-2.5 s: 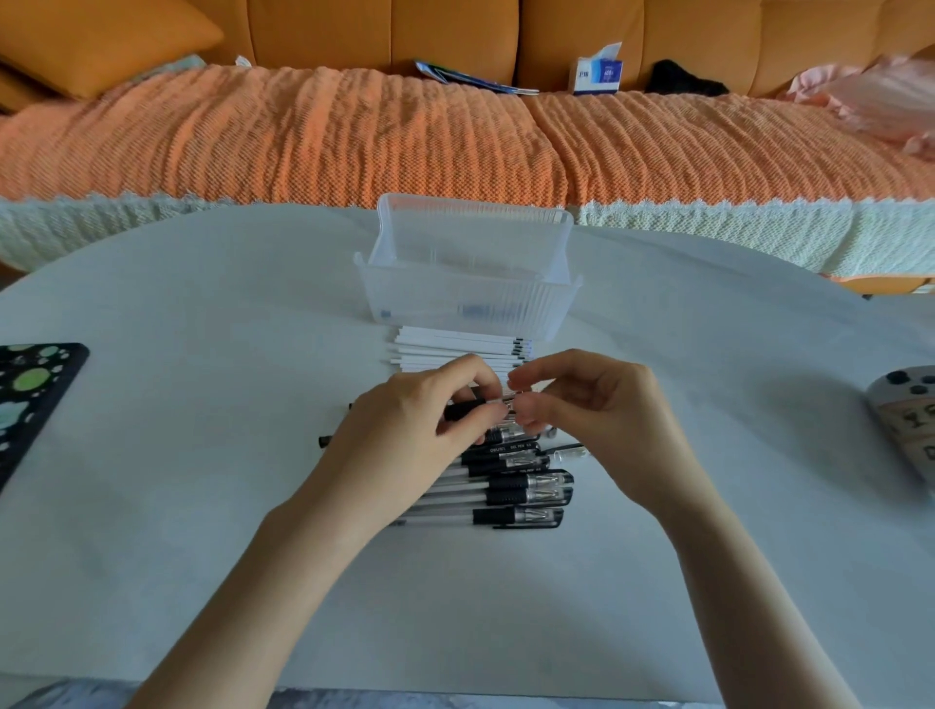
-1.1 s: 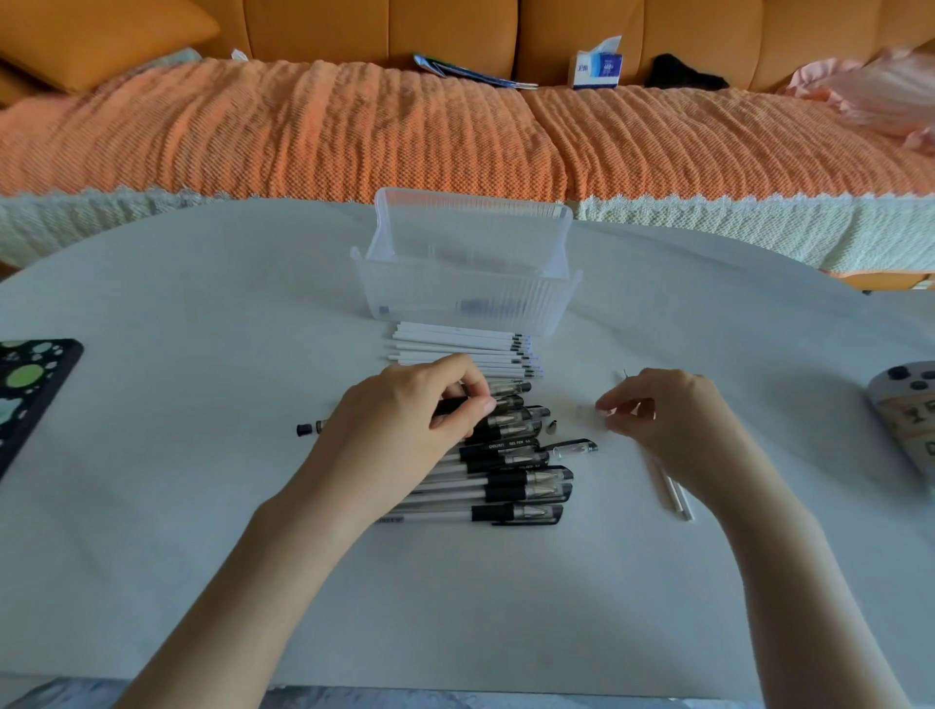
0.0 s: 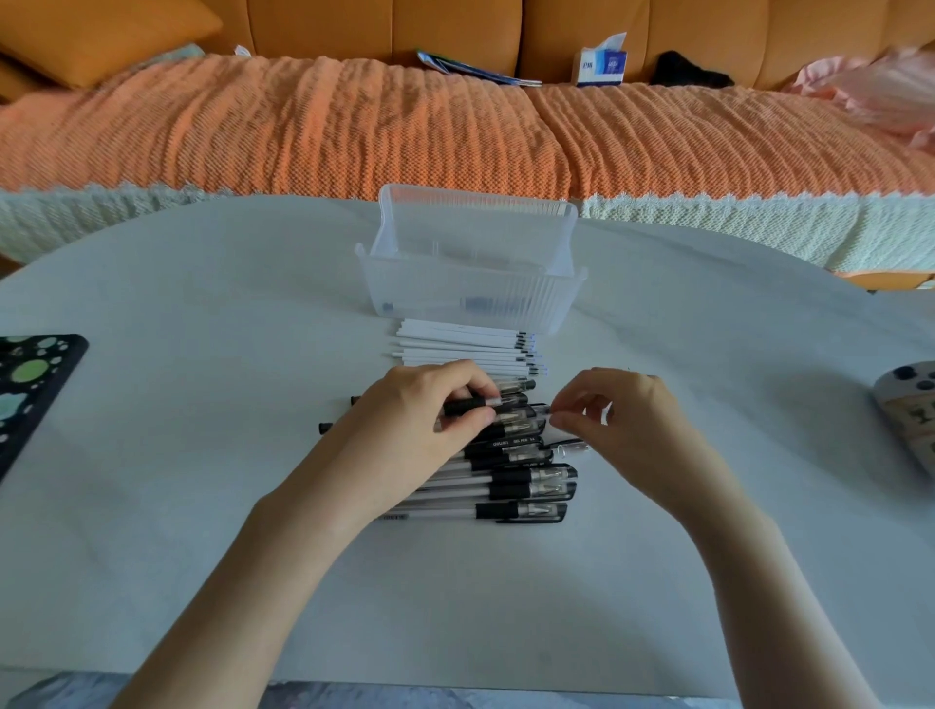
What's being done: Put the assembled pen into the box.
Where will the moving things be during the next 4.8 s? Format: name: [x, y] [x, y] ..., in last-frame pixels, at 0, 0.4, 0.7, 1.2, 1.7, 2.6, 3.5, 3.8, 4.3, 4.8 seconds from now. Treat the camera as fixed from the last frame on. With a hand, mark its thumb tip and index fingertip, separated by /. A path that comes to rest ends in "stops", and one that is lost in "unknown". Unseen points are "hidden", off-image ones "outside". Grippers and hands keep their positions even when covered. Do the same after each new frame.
gel pen with black grip: [459, 406] [458, 404] [461, 405] [466, 407] [465, 408] [468, 407] [457, 389] [462, 392] [465, 393] [498, 403]
clear pen cap with black clip: [568, 446] [568, 446] [568, 446] [568, 446] [568, 446] [568, 446] [568, 446] [568, 443] [573, 392] [543, 407]
silver pen nose cone: [551, 418] [529, 390] [514, 396] [512, 400] [509, 404] [519, 402] [533, 385] [541, 386] [546, 392] hidden
left hand: [496, 413]/[501, 401] [499, 412]/[501, 398] [506, 412]/[508, 399] [513, 420]/[500, 385] [516, 423]/[500, 384] [516, 421]/[500, 385] [489, 396]/[488, 382] [480, 403]/[499, 385] [490, 404]/[509, 381] [489, 408]/[513, 401]
right hand: [552, 417]/[554, 420] [538, 402]/[535, 388] [524, 404]/[522, 393] [507, 402]/[507, 393] [506, 402]/[513, 409] [527, 366]/[516, 408] [577, 459]/[574, 435] [582, 443]/[578, 439] [594, 387]/[582, 385] [562, 401]/[546, 396]

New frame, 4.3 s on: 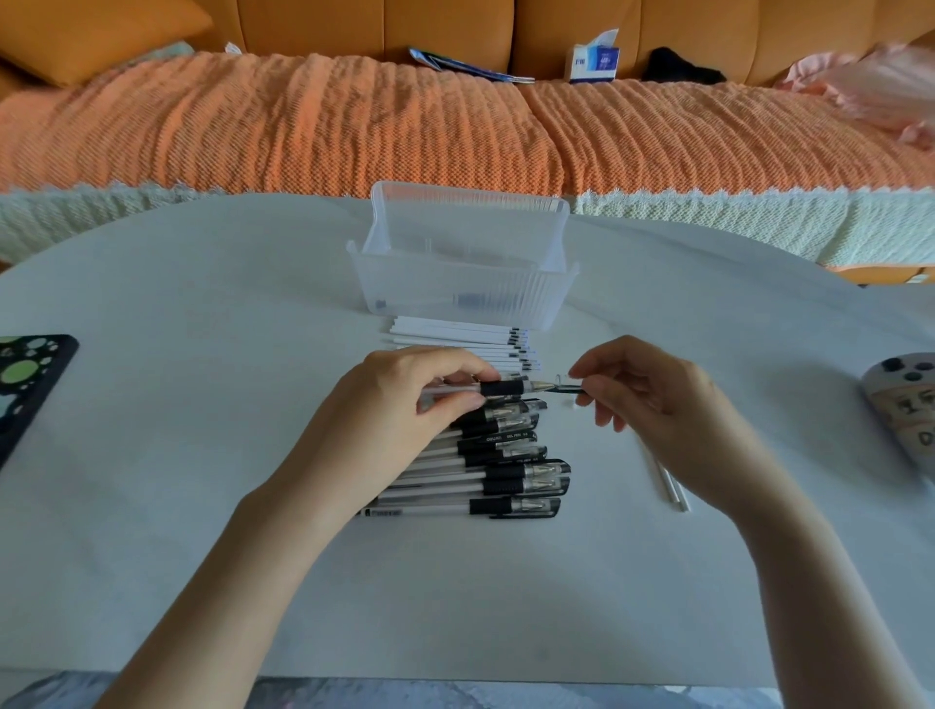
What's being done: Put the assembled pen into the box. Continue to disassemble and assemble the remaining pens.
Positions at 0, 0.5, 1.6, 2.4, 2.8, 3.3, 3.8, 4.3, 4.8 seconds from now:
gel pen with black grip: [459, 389] [491, 399] [477, 282] hidden hidden hidden hidden hidden hidden
clear pen cap with black clip: [564, 386] [535, 401] hidden hidden hidden hidden hidden hidden hidden
gel pen with black grip: hidden hidden [449, 419] [470, 417] [477, 410] [470, 419] [472, 416] [486, 416] [493, 406]
clear pen cap with black clip: hidden hidden hidden [514, 416] [518, 408] [539, 412] [552, 435] stops
silver pen nose cone: hidden hidden hidden hidden hidden hidden [518, 413] [529, 413] [536, 404]
left hand: [482, 400]/[502, 377] [482, 403]/[506, 397] [469, 242]/[475, 249] [506, 431]/[508, 420] [519, 413]/[519, 404] [537, 432]/[518, 395] [508, 428]/[503, 407] [525, 428]/[516, 407] [518, 415]/[510, 406]
right hand: [586, 382]/[574, 379] [555, 395]/[538, 391] [533, 407]/[519, 410] [521, 414]/[524, 421] [531, 406]/[531, 404] [544, 416]/[550, 409] [555, 443]/[553, 428] [526, 415]/[530, 423] [534, 414]/[536, 412]

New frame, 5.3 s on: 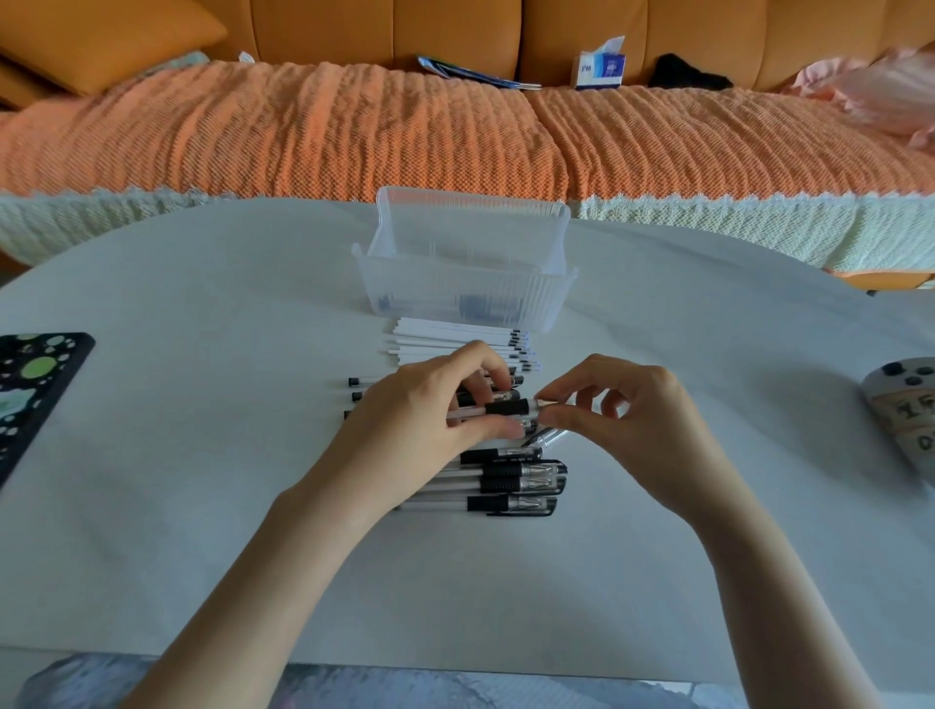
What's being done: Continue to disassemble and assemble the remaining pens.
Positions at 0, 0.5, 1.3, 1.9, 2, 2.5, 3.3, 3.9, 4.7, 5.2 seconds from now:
gel pen with black grip: [478, 409] [477, 408] [483, 407] [494, 402] [494, 396] [495, 389] [503, 388] [496, 397] [485, 396] [480, 386]
silver pen nose cone: [539, 405] [540, 402] [549, 399] [560, 395] [576, 391] [575, 409] [572, 437] stops
clear pen refill: hidden hidden hidden [540, 397] [542, 391] [542, 381] [565, 363] [674, 440] [689, 493] [689, 493]
left hand: [531, 428]/[508, 392] [517, 429]/[502, 390] [531, 428]/[516, 393] [509, 409]/[507, 397] [507, 405]/[505, 394] [508, 400]/[501, 392] [515, 399]/[508, 394] [508, 406]/[500, 398] [497, 403]/[490, 395] [491, 392]/[484, 387]
right hand: [536, 411]/[539, 409] [538, 412]/[540, 408] [547, 407]/[548, 402] [553, 400]/[552, 397] [567, 395]/[565, 392] [557, 454]/[581, 453] [611, 343]/[599, 345] [658, 368]/[650, 378] [531, 371]/[528, 362] [554, 364]/[554, 365]

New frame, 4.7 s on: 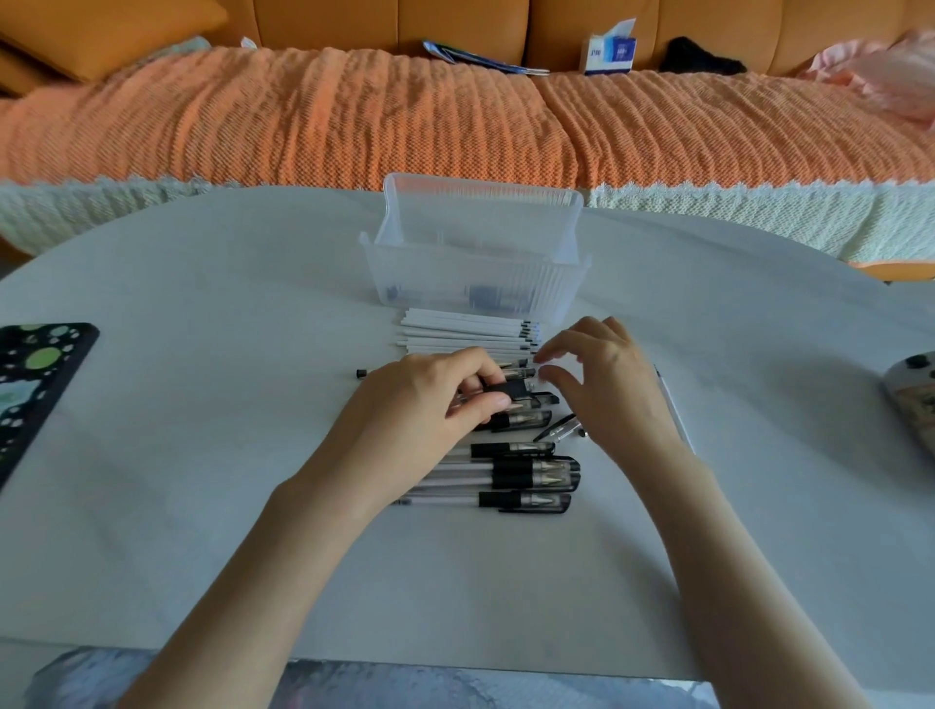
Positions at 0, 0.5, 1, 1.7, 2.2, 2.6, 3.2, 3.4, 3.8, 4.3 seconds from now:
gel pen with black grip: [497, 389] [492, 378] [426, 317] [427, 319] [458, 373] [475, 382] [467, 389] [458, 385] stops
white pen refill: [504, 360] [519, 353] [531, 321] [530, 324] [524, 369] [519, 376] [514, 381] hidden hidden hidden
tiny translucent nib protector: hidden hidden hidden hidden hidden hidden [526, 378] [531, 374] [618, 397] [603, 401]
left hand: [509, 396]/[502, 388] [503, 385]/[496, 380] [423, 324]/[431, 331] [425, 328]/[430, 327] [470, 383]/[471, 365] [500, 392]/[514, 371] [524, 380]/[517, 377] [511, 369]/[511, 377] [505, 376]/[503, 381] [508, 382]/[505, 383]
right hand: [542, 363]/[539, 354] [566, 356]/[566, 357] [613, 344]/[613, 346] [615, 344]/[613, 346] [569, 368]/[565, 368] [534, 379]/[535, 362] [528, 385]/[526, 389] [540, 380]/[539, 384] [628, 400]/[624, 398] [614, 403]/[602, 392]

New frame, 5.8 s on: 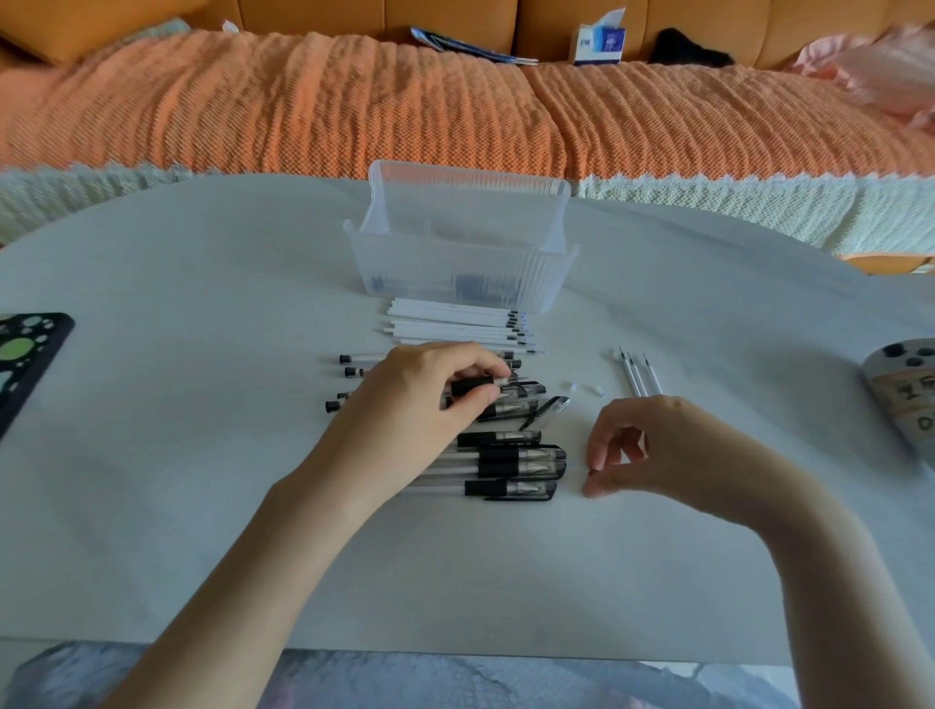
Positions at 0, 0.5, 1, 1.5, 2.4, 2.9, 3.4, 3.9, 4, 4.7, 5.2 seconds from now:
gel pen with black grip: [463, 386] [470, 387] [466, 388] [466, 387] [465, 385] [465, 385] [466, 385] [450, 365] [450, 367] [454, 369] [459, 373]
clear pen cap with black clip: [546, 412] [546, 412] [546, 412] [546, 412] [546, 412] [546, 412] [546, 412] [546, 412] [542, 414] [545, 377] [534, 371]
silver pen nose cone: [592, 472] [560, 376] [514, 385] [512, 384] [514, 380] [509, 381] [510, 381] [524, 356] [526, 358] [530, 362] hidden
left hand: [499, 389]/[513, 374] [510, 398]/[511, 380] [512, 398]/[510, 377] [514, 399]/[504, 367] [514, 397]/[502, 361] [512, 396]/[504, 361] [510, 397]/[505, 362] [477, 376]/[472, 357] [477, 378]/[475, 358] [479, 378]/[479, 361] [489, 385]/[490, 368]
right hand: [575, 496]/[591, 474] [556, 388]/[552, 374] [523, 385]/[512, 379] [512, 377]/[519, 400] [517, 360]/[517, 374] [507, 380]/[512, 387] [511, 378]/[512, 388] [557, 397]/[550, 383] [561, 420]/[553, 399] [574, 373]/[564, 375] [562, 372]/[555, 370]

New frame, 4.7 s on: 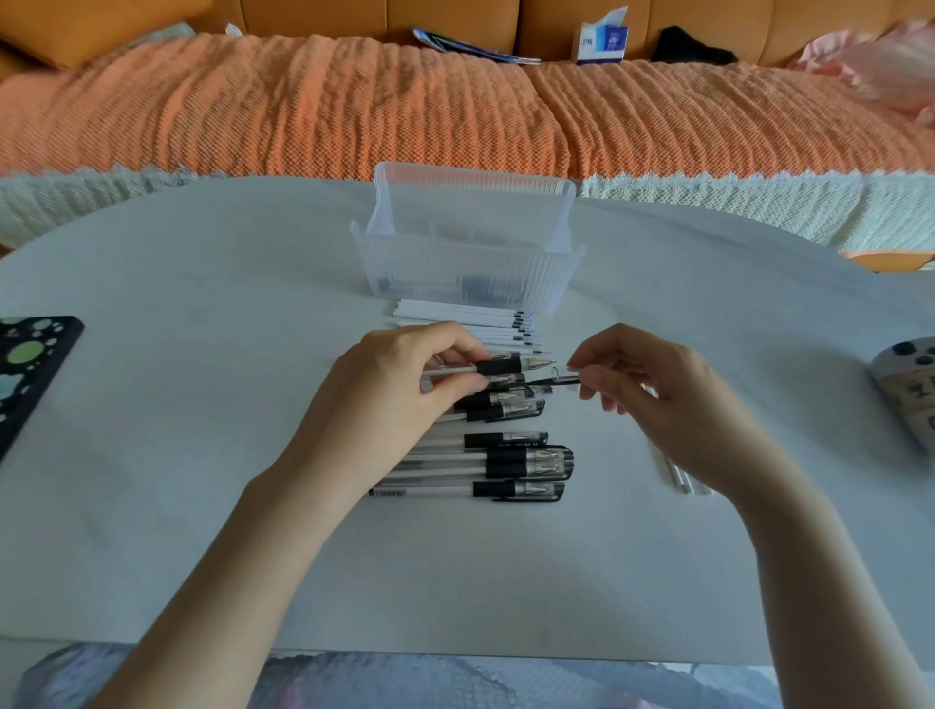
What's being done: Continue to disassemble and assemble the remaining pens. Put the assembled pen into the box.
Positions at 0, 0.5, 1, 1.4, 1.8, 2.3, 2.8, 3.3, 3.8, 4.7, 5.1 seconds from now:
gel pen with black grip: [462, 370] [467, 374] [488, 386] [469, 355] [450, 249] [476, 247] [465, 283] stops
clear pen cap with black clip: [557, 379] [546, 373] [532, 388] [540, 350] [529, 244] [519, 245] hidden hidden hidden hidden hidden
gel pen with black grip: hidden hidden hidden hidden [451, 415] [451, 415] [521, 377] [485, 391] [486, 394] [461, 385] [477, 388]
clear pen cap with black clip: hidden hidden hidden hidden [513, 408] [513, 408] [541, 374] [529, 385] [535, 388] [518, 424] [524, 419]
left hand: [486, 380]/[487, 362] [497, 386]/[498, 369] [485, 395]/[501, 380] [485, 364]/[492, 350] [464, 254]/[481, 237] [471, 231]/[483, 232] [554, 344]/[551, 328] [533, 384]/[526, 385] [537, 386]/[531, 394] [492, 394]/[474, 373] [510, 399]/[499, 380]
right hand: [581, 373]/[571, 375] [570, 373]/[563, 371] [548, 388]/[545, 389] [557, 357]/[557, 342] [523, 401]/[521, 398] [516, 413]/[523, 407] [544, 374]/[551, 367] [535, 386]/[522, 374] [539, 392]/[527, 389] [525, 424]/[520, 417] [513, 387]/[509, 395]

